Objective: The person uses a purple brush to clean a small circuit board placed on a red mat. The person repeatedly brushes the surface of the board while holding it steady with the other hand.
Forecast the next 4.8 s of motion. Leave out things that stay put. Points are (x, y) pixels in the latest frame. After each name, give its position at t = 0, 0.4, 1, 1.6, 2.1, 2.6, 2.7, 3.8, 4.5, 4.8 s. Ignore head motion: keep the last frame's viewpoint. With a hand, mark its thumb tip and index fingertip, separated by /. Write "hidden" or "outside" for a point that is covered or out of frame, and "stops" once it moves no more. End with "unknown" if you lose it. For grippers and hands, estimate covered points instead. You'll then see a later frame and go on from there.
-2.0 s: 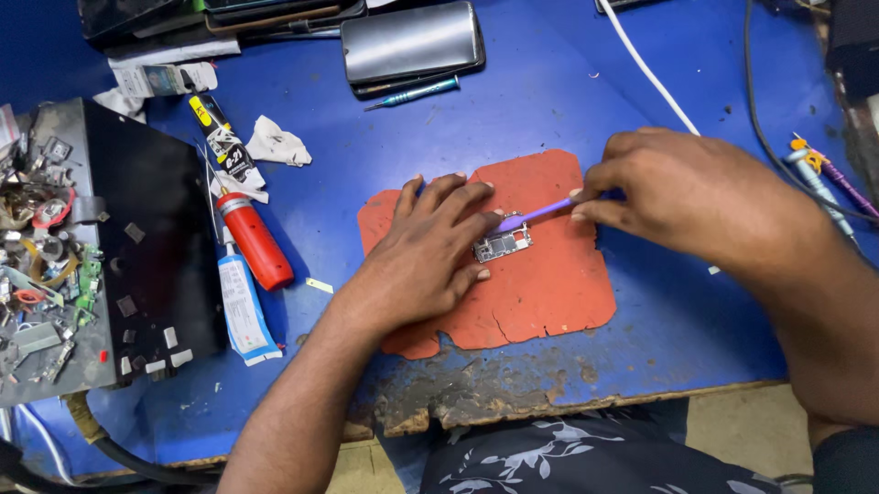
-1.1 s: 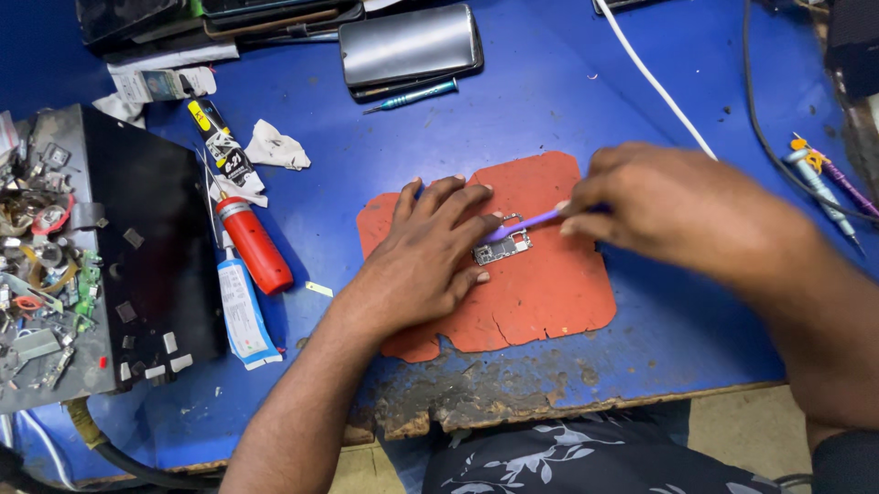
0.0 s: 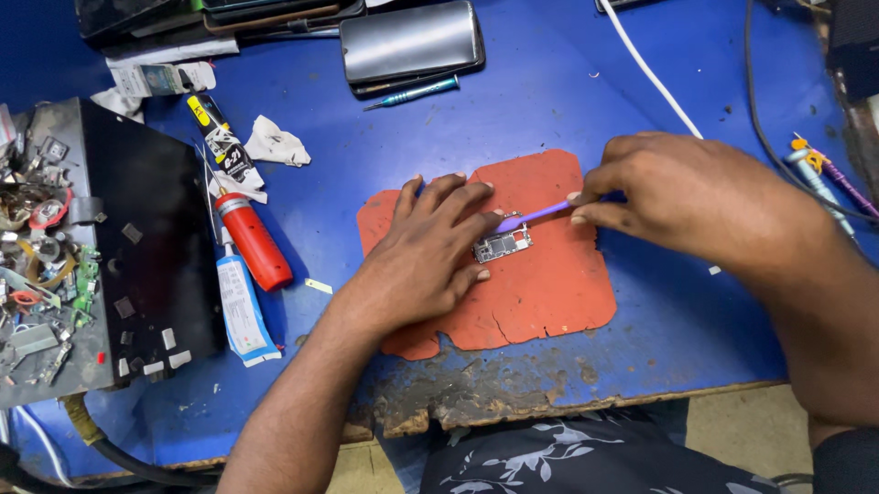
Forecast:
purple toothbrush: (555, 209) (543, 216) (552, 189) (446, 203) (431, 178) (429, 241) (436, 245) (438, 246) (429, 238) (427, 238)
left hand: (481, 277)/(496, 215) (481, 278)/(496, 213) (488, 277)/(492, 186) (414, 193)/(387, 139) (416, 204)/(402, 179) (443, 240)/(435, 240) stops
right hand: (568, 233)/(576, 211) (559, 238)/(566, 214) (597, 192)/(569, 177) (512, 214)/(513, 200) (531, 186)/(524, 171) (514, 208)/(512, 197) (514, 211)/(510, 200) (532, 232)/(508, 228) (530, 236)/(510, 230) (538, 240)/(511, 231)

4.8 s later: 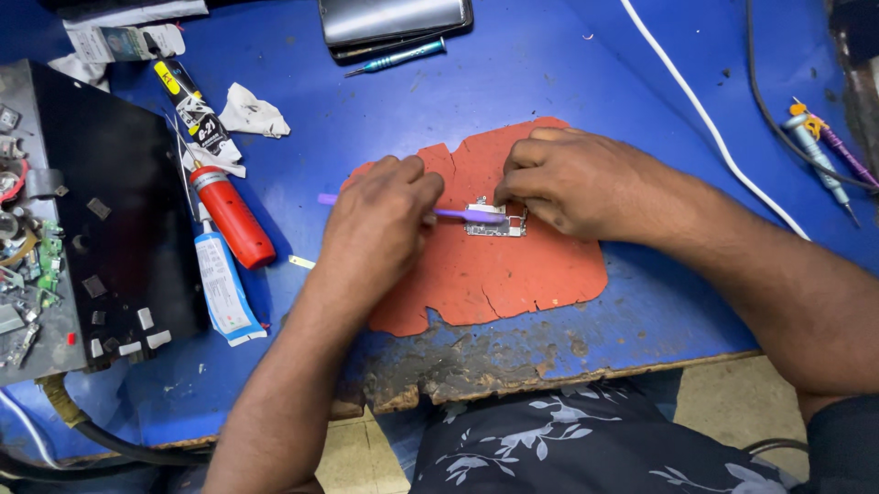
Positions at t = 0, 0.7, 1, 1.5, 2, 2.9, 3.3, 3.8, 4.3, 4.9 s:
purple toothbrush: (415, 210) (429, 220) (425, 217) (408, 210) (430, 220) (435, 219) (423, 214) (428, 218) (408, 209) (423, 215)

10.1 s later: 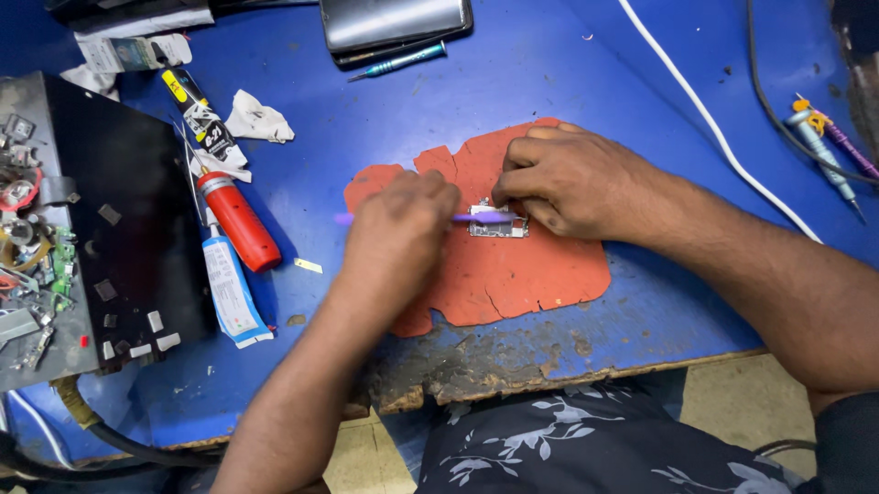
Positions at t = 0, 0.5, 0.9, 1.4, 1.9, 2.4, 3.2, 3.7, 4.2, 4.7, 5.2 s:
purple toothbrush: (429, 218) (422, 215) (410, 209) (441, 223) (415, 210) (444, 224) (421, 210) (435, 219) (412, 206) (433, 220) (415, 210)

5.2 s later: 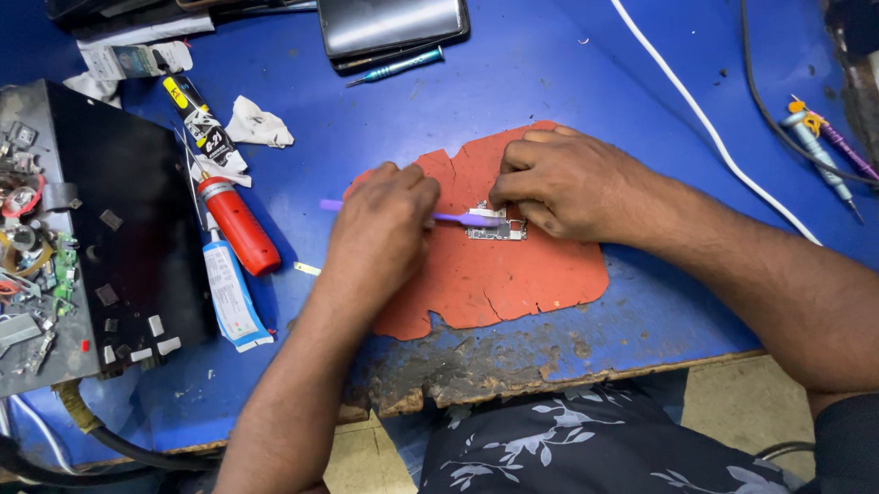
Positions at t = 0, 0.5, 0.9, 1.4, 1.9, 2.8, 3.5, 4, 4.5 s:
purple toothbrush: (413, 214) (441, 229) (423, 219) (431, 220) (427, 224) (431, 227) (440, 222) (408, 206) (439, 224)
left hand: (424, 222)/(428, 220) (440, 226)/(446, 223) (431, 224)/(438, 218) (434, 221)/(440, 219) (432, 221)/(442, 214) (441, 219)/(441, 218) (442, 221)/(444, 220) (428, 218)/(427, 216) (440, 222)/(442, 221)

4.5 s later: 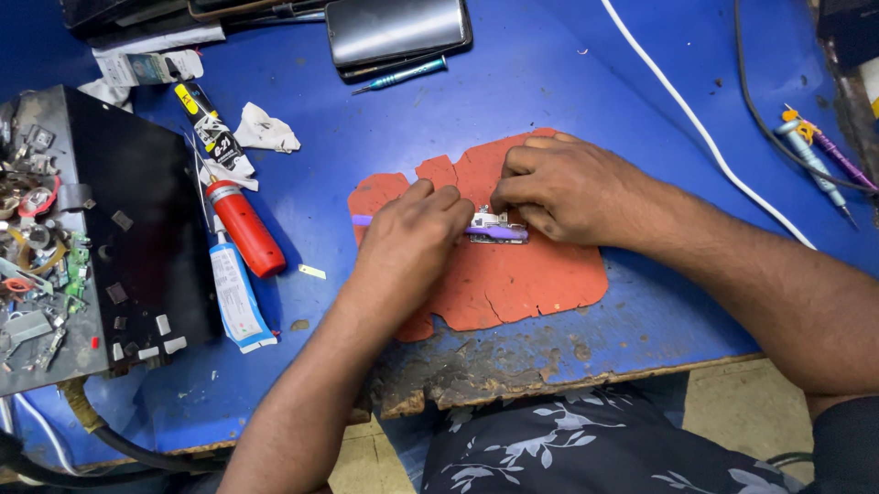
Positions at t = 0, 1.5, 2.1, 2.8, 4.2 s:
purple toothbrush: (441, 228) (421, 216) (415, 215) (425, 221) (432, 226)

